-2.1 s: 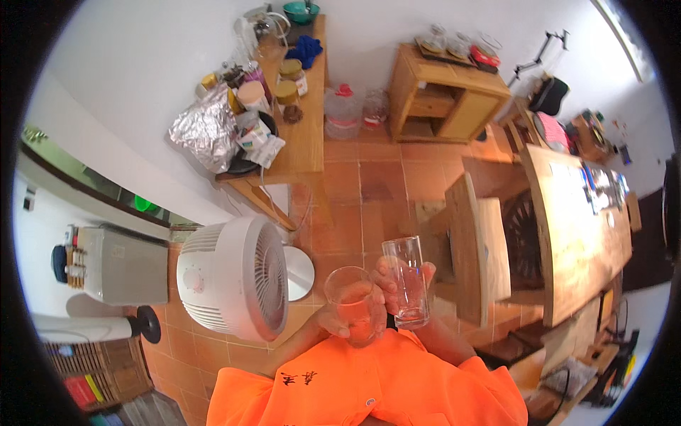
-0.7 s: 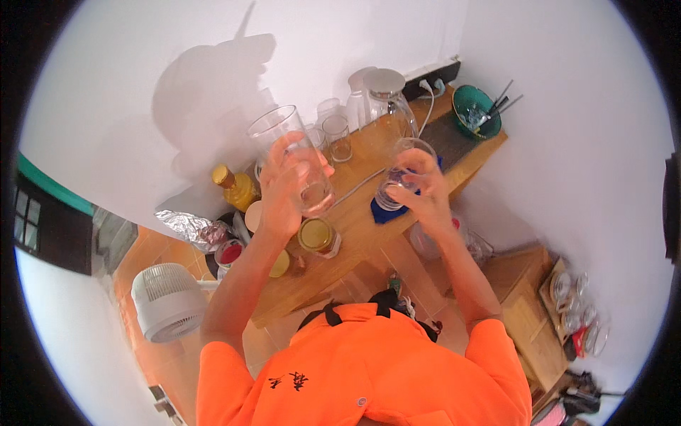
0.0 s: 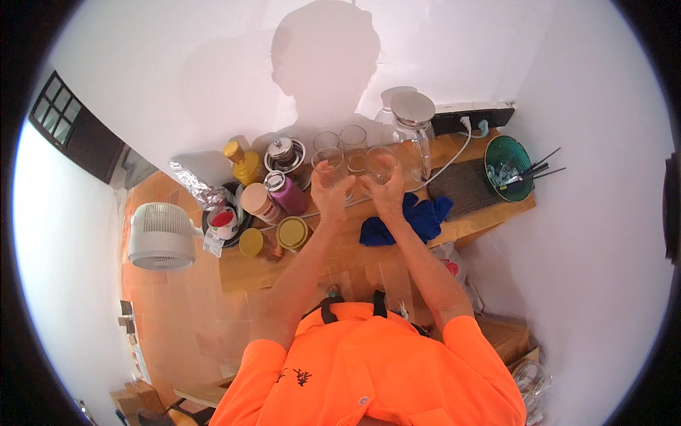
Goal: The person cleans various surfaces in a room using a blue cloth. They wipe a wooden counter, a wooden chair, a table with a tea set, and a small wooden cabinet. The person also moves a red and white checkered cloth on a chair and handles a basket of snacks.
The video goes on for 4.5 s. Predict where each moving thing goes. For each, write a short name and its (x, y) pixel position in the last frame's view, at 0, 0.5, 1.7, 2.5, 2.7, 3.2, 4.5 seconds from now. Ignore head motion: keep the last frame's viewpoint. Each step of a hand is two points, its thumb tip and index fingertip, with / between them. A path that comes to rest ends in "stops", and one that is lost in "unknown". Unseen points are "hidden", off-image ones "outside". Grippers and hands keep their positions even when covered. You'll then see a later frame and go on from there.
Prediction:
clear drinking glass: (378, 169) (365, 167) stops
left hand: (351, 178)/(328, 161) (345, 182)/(322, 167) (355, 183)/(329, 169) (359, 187)/(329, 176) (359, 196)/(326, 183) (355, 272)/(354, 260) (262, 283)/(258, 276)
right hand: (361, 178)/(381, 158) (351, 178)/(371, 157) (356, 180)/(374, 157) (361, 185)/(377, 162) (374, 192)/(386, 169) (388, 216)/(389, 199) (331, 245)/(332, 223)

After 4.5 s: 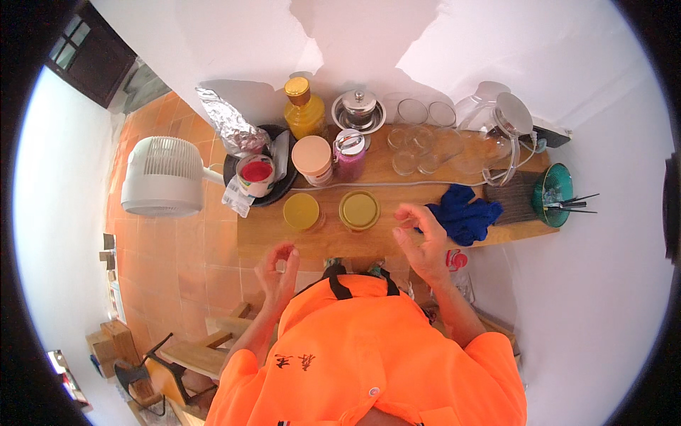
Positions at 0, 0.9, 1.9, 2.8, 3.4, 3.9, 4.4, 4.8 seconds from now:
large labeled jar with gold lid: (360, 211) (363, 213) (375, 212) stops
left hand: (295, 255)/(289, 245) (312, 228)/(291, 193) (354, 278)/(358, 265) (368, 277)/(371, 274) (393, 263)/(398, 261) (419, 271)/(423, 268) (423, 276)/(428, 274) (426, 277)/(431, 277)
right hand: (397, 231)/(404, 207) (357, 227)/(368, 188) (478, 230)/(480, 219) (569, 231)/(570, 233) (572, 196)/(567, 201) (566, 192)/(565, 195) (576, 192)/(568, 193) (582, 194)/(574, 200)

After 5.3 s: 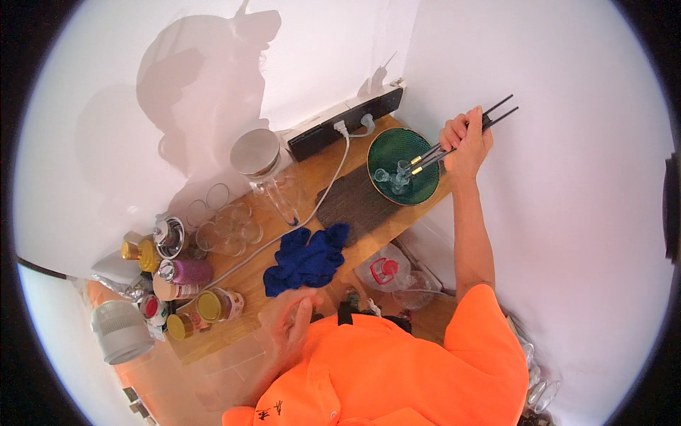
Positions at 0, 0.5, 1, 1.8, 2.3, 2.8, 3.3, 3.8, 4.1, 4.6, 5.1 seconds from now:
bunch of black chopsticks and utensils: (462, 137) (368, 214) (334, 259) (291, 289) (282, 297) (274, 300) (214, 229) (229, 167) (227, 182) (243, 196) (245, 202)
left hand: (309, 302)/(312, 292) (360, 254)/(369, 252) (330, 282)/(342, 295) (293, 312)/(306, 326) (277, 322)/(290, 336) (277, 322)/(297, 331) (226, 252)/(249, 250) (183, 222)/(187, 210) (183, 246)/(186, 235) (195, 270)/(196, 260) (197, 282)/(194, 273)
right hand: (481, 109)/(470, 127) (355, 201)/(360, 222) (329, 229)/(315, 233) (268, 270)/(263, 273) (296, 228)/(272, 233) (259, 317)/(267, 315) (204, 220)/(221, 225) (220, 163)/(234, 164) (218, 176)/(232, 178) (237, 202)/(249, 196) (241, 207)/(247, 201)

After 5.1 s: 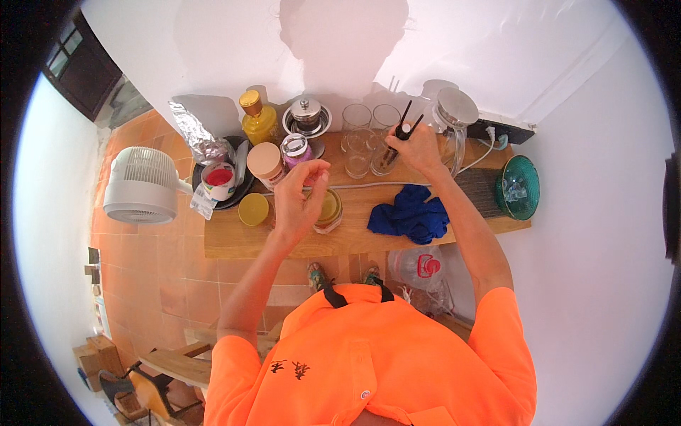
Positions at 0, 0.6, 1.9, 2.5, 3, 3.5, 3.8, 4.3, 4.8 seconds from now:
large labeled jar with gold lid: (328, 211) (325, 209) (321, 210) (327, 210) (343, 206) (350, 219) (338, 187) (335, 172) (334, 172)
left hand: (323, 176)/(324, 166) (325, 208)/(320, 186) (334, 225)/(297, 199) (336, 230)/(307, 203) (309, 205)/(322, 194) (322, 199)/(351, 198) (318, 198)/(334, 196) (333, 193)/(322, 180) (344, 194)/(322, 175)
right hand: (390, 137)/(394, 136) (389, 148)/(393, 135) (329, 227)/(325, 185) (328, 221)/(323, 183) (346, 213)/(352, 174) (358, 229)/(356, 185) (350, 200)/(344, 160) (336, 184)/(328, 148) (333, 182)/(326, 152)

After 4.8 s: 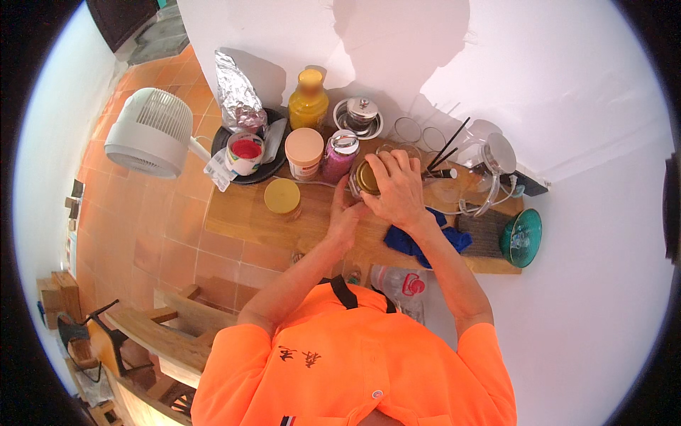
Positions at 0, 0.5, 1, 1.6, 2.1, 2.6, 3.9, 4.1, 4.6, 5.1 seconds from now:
clear drinking glass: (434, 176) (434, 176) (434, 176) (434, 176) (434, 176) (417, 176) (408, 169) stops
large labeled jar with gold lid: (368, 178) (367, 172) (367, 166) stops
left hand: (369, 201)/(349, 176) (369, 199)/(347, 178) (367, 193)/(348, 177) (365, 189)/(351, 178) (344, 225)/(340, 206) (385, 218)/(394, 197) (393, 199)/(393, 172) (393, 198)/(392, 172) (395, 200)/(398, 176) (391, 233)/(398, 209)
right hand: (367, 188)/(371, 158) (366, 182)/(372, 153) (365, 171)/(375, 144) (362, 172)/(380, 141) (375, 233)/(378, 214) (408, 196)/(429, 181) (402, 177)/(422, 165) (402, 177)/(421, 165) (398, 176)/(419, 164) (396, 175)/(418, 166)

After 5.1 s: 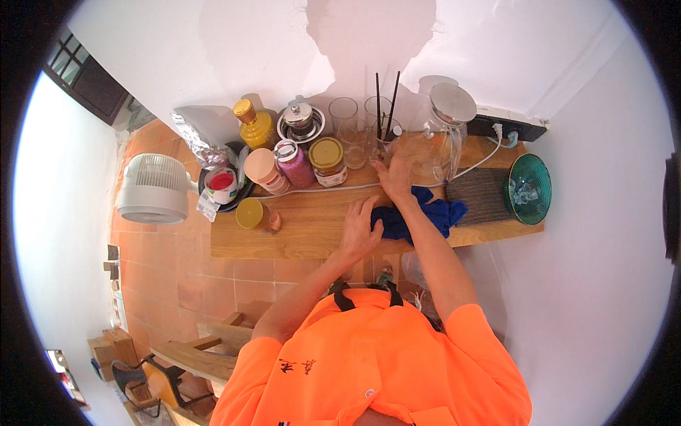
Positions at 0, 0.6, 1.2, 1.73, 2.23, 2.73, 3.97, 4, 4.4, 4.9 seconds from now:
small jar with gold lid: (257, 215) (257, 215) (257, 215) (257, 215) (257, 215) (257, 215) (256, 219) (256, 217) (291, 224) (391, 178)
glass pitcher with steel lid: (444, 130) (444, 130) (448, 126) (443, 129) (435, 125) (426, 119) (431, 112) stops
left hand: (377, 221)/(376, 195) (377, 222)/(376, 200) (382, 219)/(384, 197) (382, 221)/(384, 200) (376, 222)/(378, 200) (380, 224)/(382, 202) (275, 230)/(245, 223) (277, 227)/(247, 219) (309, 230)/(284, 212) (369, 214)/(353, 186)
right hand: (373, 163)/(395, 147) (431, 187)/(448, 177) (444, 160)/(448, 156) (468, 154)/(471, 151) (469, 138)/(472, 140) (463, 127)/(466, 129) (333, 246)/(329, 237) (330, 248)/(326, 239) (324, 251)/(330, 219) (374, 196)/(395, 169)

